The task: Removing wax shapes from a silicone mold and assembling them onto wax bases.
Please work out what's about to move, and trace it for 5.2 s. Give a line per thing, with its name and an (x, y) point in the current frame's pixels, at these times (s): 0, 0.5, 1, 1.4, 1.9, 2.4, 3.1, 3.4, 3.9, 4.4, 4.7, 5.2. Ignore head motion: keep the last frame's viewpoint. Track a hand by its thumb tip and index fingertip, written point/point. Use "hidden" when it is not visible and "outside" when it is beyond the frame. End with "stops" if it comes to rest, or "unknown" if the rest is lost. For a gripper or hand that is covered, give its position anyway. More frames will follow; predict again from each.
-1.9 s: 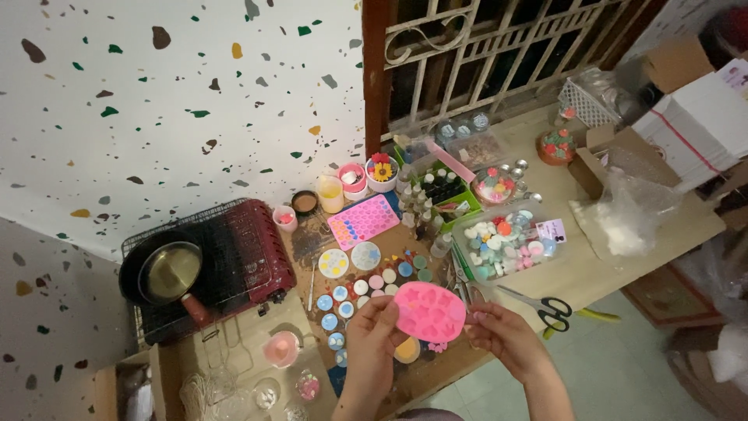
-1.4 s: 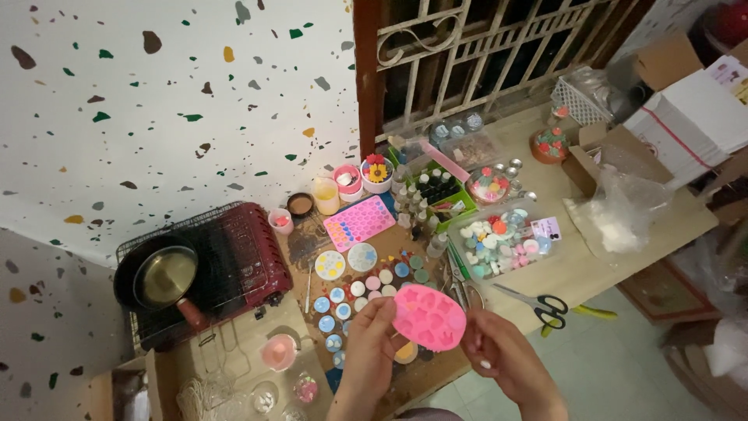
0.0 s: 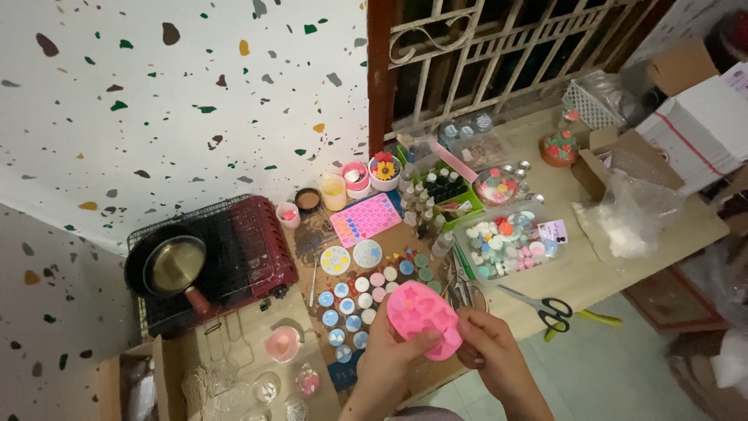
oval pink silicone mold: (423, 318) (418, 317) (421, 319) (427, 321) (426, 317) (422, 311) (422, 310) (402, 301) (396, 308) (422, 320) (422, 324) (434, 318)
left hand: (431, 336)/(417, 296) (423, 330)/(421, 301) (424, 329)/(425, 309) (429, 333)/(419, 301) (428, 324)/(416, 299) (422, 319)/(409, 294) (421, 317)/(407, 293) (401, 306)/(387, 287) (376, 304)/(385, 294) (408, 317)/(413, 305) (411, 319)/(418, 314) (413, 319)/(423, 314)
right hand: (463, 325)/(450, 328) (450, 338)/(455, 315) (456, 356)/(444, 332) (453, 360)/(454, 345) (456, 349)/(451, 334) (450, 344)/(451, 313) (460, 316)/(462, 315) (464, 311)/(464, 316) (450, 324)/(451, 321) (427, 322)/(423, 298) (423, 328)/(427, 299) (427, 328)/(432, 310)

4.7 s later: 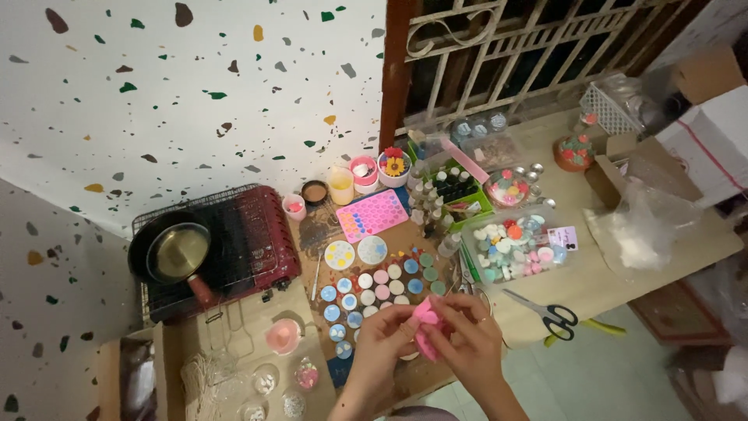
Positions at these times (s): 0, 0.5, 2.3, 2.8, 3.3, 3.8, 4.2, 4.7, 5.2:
oval pink silicone mold: (427, 325) (438, 319) (396, 243) (408, 230) stops
small dark knife: hidden hidden hidden hidden hidden hidden (468, 329) (474, 311) (501, 337)
pink wax shape: hidden (444, 305) (469, 304) (463, 294) (446, 310) (448, 321) (419, 303) (437, 312) (478, 326)
left hand: (415, 319)/(422, 314) (416, 319)/(427, 314) (387, 243)/(390, 237) (449, 301)/(458, 286) (447, 310)/(450, 302) (446, 323)/(449, 313) (416, 306)/(420, 290) (431, 314)/(435, 302) (471, 325)/(478, 320)
right hand: (427, 329)/(432, 300) (431, 329)/(437, 311) (467, 309)/(480, 294) (464, 308)/(503, 272) (459, 315)/(452, 311) (469, 318)/(459, 322) (482, 341)/(485, 344) (470, 325)/(484, 296) (521, 374)/(492, 324)

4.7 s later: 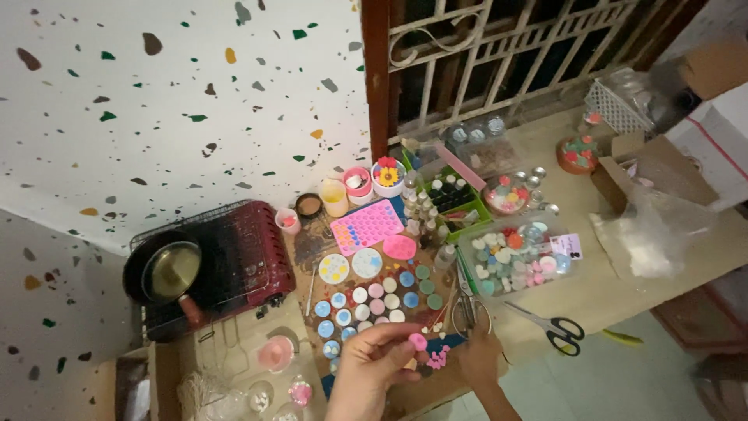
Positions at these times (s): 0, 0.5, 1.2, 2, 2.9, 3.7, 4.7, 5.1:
small dark knife: (473, 327) (483, 373) (475, 387) (476, 392) (485, 390) (479, 397) (535, 372) (610, 395)
pink wax shape: (418, 341) (453, 365) (458, 371) (460, 376) (458, 378) (456, 389) (462, 371) (478, 376)
left hand: (412, 344)/(417, 330) (446, 363)/(455, 357) (450, 366)/(464, 359) (453, 365)/(463, 365) (450, 366)/(465, 363) (451, 376)/(460, 375) (456, 369)/(467, 357) (468, 374)/(472, 359)
right hand: (469, 342)/(483, 312) (504, 415)/(477, 356) (491, 410)/(468, 353) (490, 412)/(471, 362) (499, 409)/(475, 360) (495, 418)/(471, 370) (520, 381)/(506, 338) (531, 385)/(529, 389)

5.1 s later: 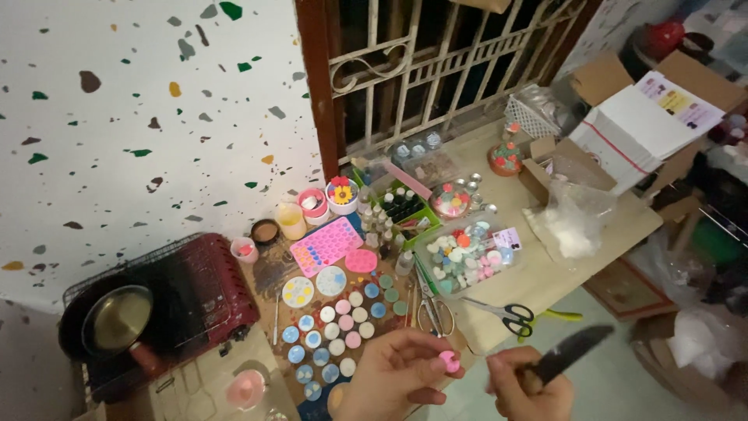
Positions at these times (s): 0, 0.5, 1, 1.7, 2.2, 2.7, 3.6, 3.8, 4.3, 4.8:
small dark knife: (561, 358) (472, 366) (460, 384) (456, 372) (451, 374) (495, 319) (433, 347) (432, 346) (437, 349) (462, 316)
pink wax shape: (450, 361) (437, 357) (441, 369) (441, 361) (434, 361) (420, 338) (422, 331) (420, 331) (419, 340) (411, 328)
left hand: (441, 361)/(443, 347) (430, 352)/(437, 345) (432, 361)/(445, 356) (426, 351)/(441, 346) (423, 353)/(439, 348) (413, 337)/(419, 328) (406, 334)/(418, 321) (405, 335)/(417, 322) (407, 339)/(417, 328) (402, 331)/(411, 316)
right hand: (497, 364)/(496, 368) (493, 380)/(459, 338) (480, 398)/(449, 356) (472, 388)/(454, 351) (463, 388)/(443, 340) (465, 342)/(465, 350) (440, 363)/(426, 323) (439, 364)/(424, 327) (442, 365)/(425, 331) (468, 336)/(460, 306)

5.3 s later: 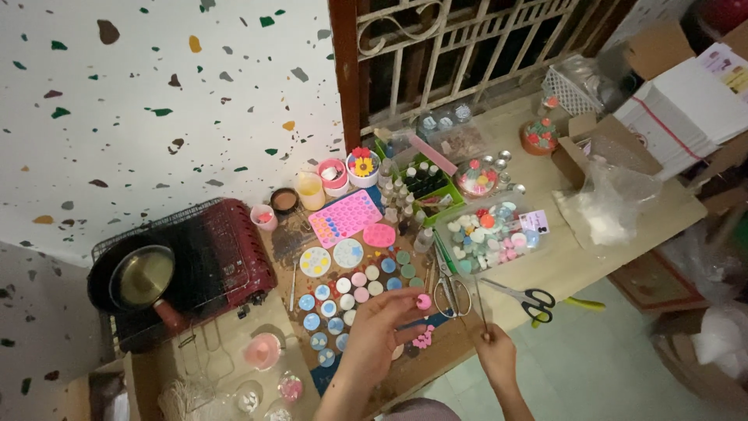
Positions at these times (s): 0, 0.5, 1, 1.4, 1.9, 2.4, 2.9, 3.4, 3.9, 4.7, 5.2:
small dark knife: (483, 313) (445, 316) (453, 323) (404, 319) (398, 324) (427, 305) (466, 288) (457, 315) (462, 323) (470, 324) (466, 331)
pink wax shape: (423, 302) (431, 328) (446, 335) (408, 333) (406, 337) (411, 326) (427, 301) (446, 308) (450, 312) (455, 322) (454, 326)
left hand: (408, 297)/(422, 291) (418, 323)/(415, 313) (385, 324)/(385, 315) (366, 330)/(368, 321) (367, 340)/(371, 333) (403, 329)/(395, 323) (426, 300)/(428, 292) (441, 307)/(446, 299) (441, 311)/(449, 305) (444, 317)/(449, 311) (446, 318)/(452, 316)
right hand: (480, 338)/(478, 337) (425, 341)/(436, 298) (446, 338)/(459, 312) (413, 344)/(418, 307) (410, 340)/(408, 305) (406, 332)/(424, 289) (460, 321)/(453, 281) (474, 334)/(450, 298) (473, 340)/(448, 305) (489, 336)/(456, 300) (480, 333)/(453, 301)

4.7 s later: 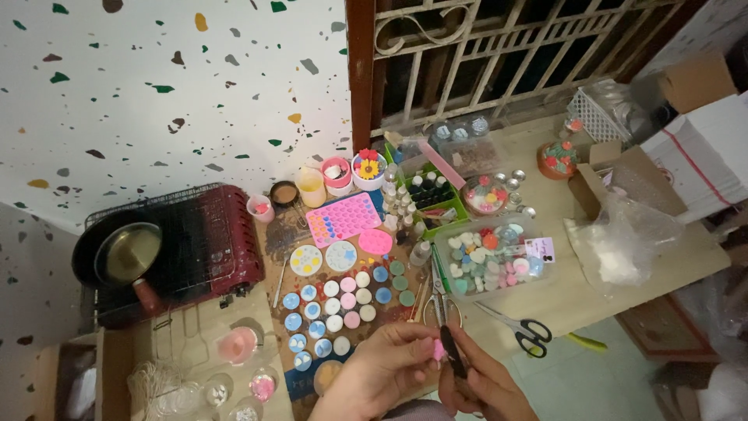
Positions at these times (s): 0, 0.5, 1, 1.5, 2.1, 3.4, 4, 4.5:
small dark knife: (453, 354) (449, 360) (475, 335) (449, 355) (456, 357) (471, 324) (450, 357) (448, 357)
pink wax shape: (438, 350) (435, 355) (439, 343) (440, 330) (445, 339) (435, 334) (439, 340) (435, 348)
left hand: (427, 343)/(433, 337) (428, 344)/(435, 343) (433, 339)/(440, 323) (430, 333)/(442, 315) (433, 339)/(443, 330) (430, 333)/(431, 324) (428, 335)/(438, 325) (428, 345)/(443, 335)
right hand: (472, 371)/(443, 325) (463, 366)/(441, 325) (489, 358)/(475, 307) (466, 376)/(458, 326) (469, 374)/(452, 332) (482, 348)/(472, 313) (465, 383)/(451, 338) (463, 378)/(447, 345)

